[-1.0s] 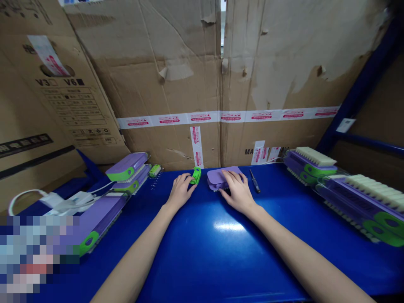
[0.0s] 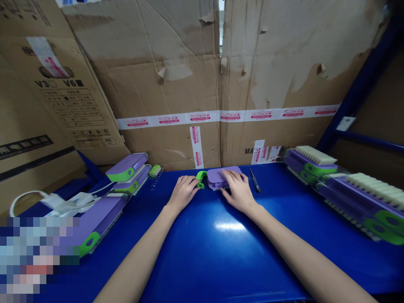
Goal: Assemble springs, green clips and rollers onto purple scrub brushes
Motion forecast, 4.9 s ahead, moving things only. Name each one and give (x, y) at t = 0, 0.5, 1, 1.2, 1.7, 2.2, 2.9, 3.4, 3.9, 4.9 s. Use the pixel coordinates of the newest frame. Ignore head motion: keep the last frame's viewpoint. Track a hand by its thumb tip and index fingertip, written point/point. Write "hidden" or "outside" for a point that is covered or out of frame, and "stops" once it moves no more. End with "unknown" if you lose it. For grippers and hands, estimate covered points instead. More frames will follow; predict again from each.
purple scrub brush: (224, 177) (224, 177) (221, 179) (220, 179) (218, 182) (218, 184) (215, 187) (213, 191) (212, 192) (212, 187)
green U-shaped end cap: (201, 178) (200, 181) (200, 186) (200, 185) (201, 185) (203, 186) (199, 191) (198, 195) (197, 196) hidden
left hand: (199, 187)/(201, 182) (203, 190)/(200, 174) (207, 193)/(202, 180) (207, 192)/(202, 176) (209, 193)/(204, 175) (211, 197)/(207, 174) (207, 198)/(205, 178) (206, 202)/(208, 181) (206, 206)/(208, 181) (209, 199)/(206, 174)
right hand: (223, 188)/(221, 171) (224, 182)/(227, 166) (221, 187)/(223, 170) (220, 190)/(223, 170) (223, 193)/(221, 175) (228, 194)/(219, 170) (227, 193)/(214, 176) (226, 195)/(209, 180) (225, 197)/(208, 183) (220, 195)/(213, 174)

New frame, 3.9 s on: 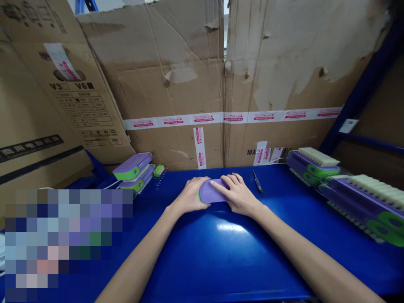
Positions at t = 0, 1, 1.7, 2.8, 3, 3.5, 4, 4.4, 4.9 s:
purple scrub brush: (215, 191) (215, 187) (206, 175) stops
green U-shaped end cap: (200, 195) hidden (192, 180) stops
small flat green clip: (159, 169) (159, 169) (159, 169) (159, 169) (159, 169) (159, 169) (160, 170) (167, 173) (175, 178)
metal coil spring: (160, 181) (160, 181) (160, 181) (160, 181) (160, 181) (166, 182) (175, 183) (183, 184) (189, 184)
white roller in clear frame: (159, 173) (159, 173) (159, 173) (159, 173) (159, 173) (159, 173) (163, 172) (169, 176) (175, 180)
left hand: (209, 205)/(211, 180) (212, 198)/(210, 174) (198, 181)/(188, 174) (197, 187)/(193, 186) (182, 181)/(180, 180) (167, 180)/(161, 172) (168, 179)/(168, 174) (173, 174)/(172, 173) (171, 177)/(170, 176)
right hand: (228, 197)/(211, 182) (223, 195)/(216, 174) (226, 192)/(226, 173) stops

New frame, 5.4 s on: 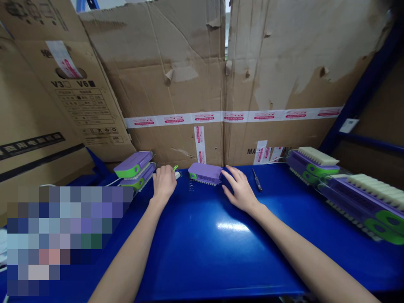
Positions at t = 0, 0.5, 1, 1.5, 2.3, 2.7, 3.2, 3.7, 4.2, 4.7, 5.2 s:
small flat green clip: (175, 168) (203, 177) (213, 189) (210, 189) (212, 187) (212, 187) (212, 187) (212, 187) (212, 187) (212, 187) hidden
metal coil spring: (191, 183) (191, 183) (191, 183) (191, 183) hidden hidden (187, 163) (205, 172) (204, 171) (206, 172) (210, 175)
left hand: (173, 172)/(172, 173) (199, 180)/(202, 179) (210, 191)/(210, 191) (210, 195)/(211, 178) (195, 184)/(194, 179) (188, 184)/(189, 175) (189, 175)/(190, 169) (198, 184)/(205, 178) (194, 180)/(198, 173) (201, 183)/(206, 176) (218, 192)/(228, 186)
right hand: (225, 186)/(221, 171) (220, 192)/(215, 177) (218, 195)/(210, 183) (217, 200)/(211, 187) (217, 196)/(217, 178) (218, 195)/(216, 179) (218, 196)/(216, 182) (218, 196)/(216, 182) (218, 196)/(215, 183) (217, 194)/(215, 179) (221, 182)/(217, 178)

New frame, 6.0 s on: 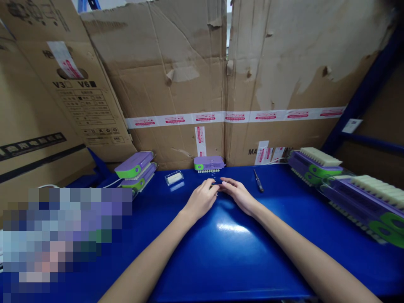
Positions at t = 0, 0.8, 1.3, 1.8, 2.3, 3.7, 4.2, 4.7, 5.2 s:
metal coil spring: (216, 181) (232, 180) (234, 184) (235, 183) (231, 186) (232, 192) (236, 188) (231, 191) (232, 192)
left hand: (216, 193)/(219, 190) (223, 196)/(221, 192) (219, 192)/(221, 185) (218, 186)/(218, 191) (221, 192)/(220, 193) (216, 187)/(215, 192) (211, 190)/(213, 186) (219, 196)/(220, 190) (218, 189)/(211, 187)
right hand: (222, 182)/(219, 178) (225, 182)/(225, 179) (221, 187)/(221, 182) (223, 187)/(222, 180) (219, 193)/(219, 184) (217, 191)/(215, 187) (221, 188)/(220, 183) (218, 193)/(217, 186) (220, 191)/(218, 179)

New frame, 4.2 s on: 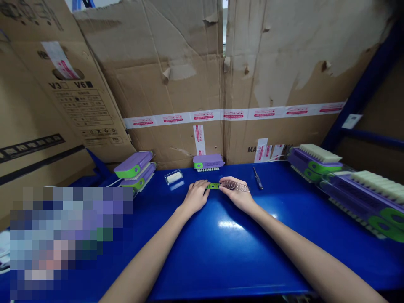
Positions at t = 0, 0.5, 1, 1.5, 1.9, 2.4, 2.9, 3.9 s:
metal coil spring: (235, 186) (230, 189) (232, 190) (233, 190) (237, 186) (235, 187) (231, 191) (228, 192)
left hand: (210, 189)/(213, 185) (218, 195)/(219, 188) (217, 187)/(210, 186) (222, 187)/(220, 178) (220, 187)/(219, 178) (220, 185)/(216, 179) (220, 186)/(215, 177) (217, 186)/(209, 173)

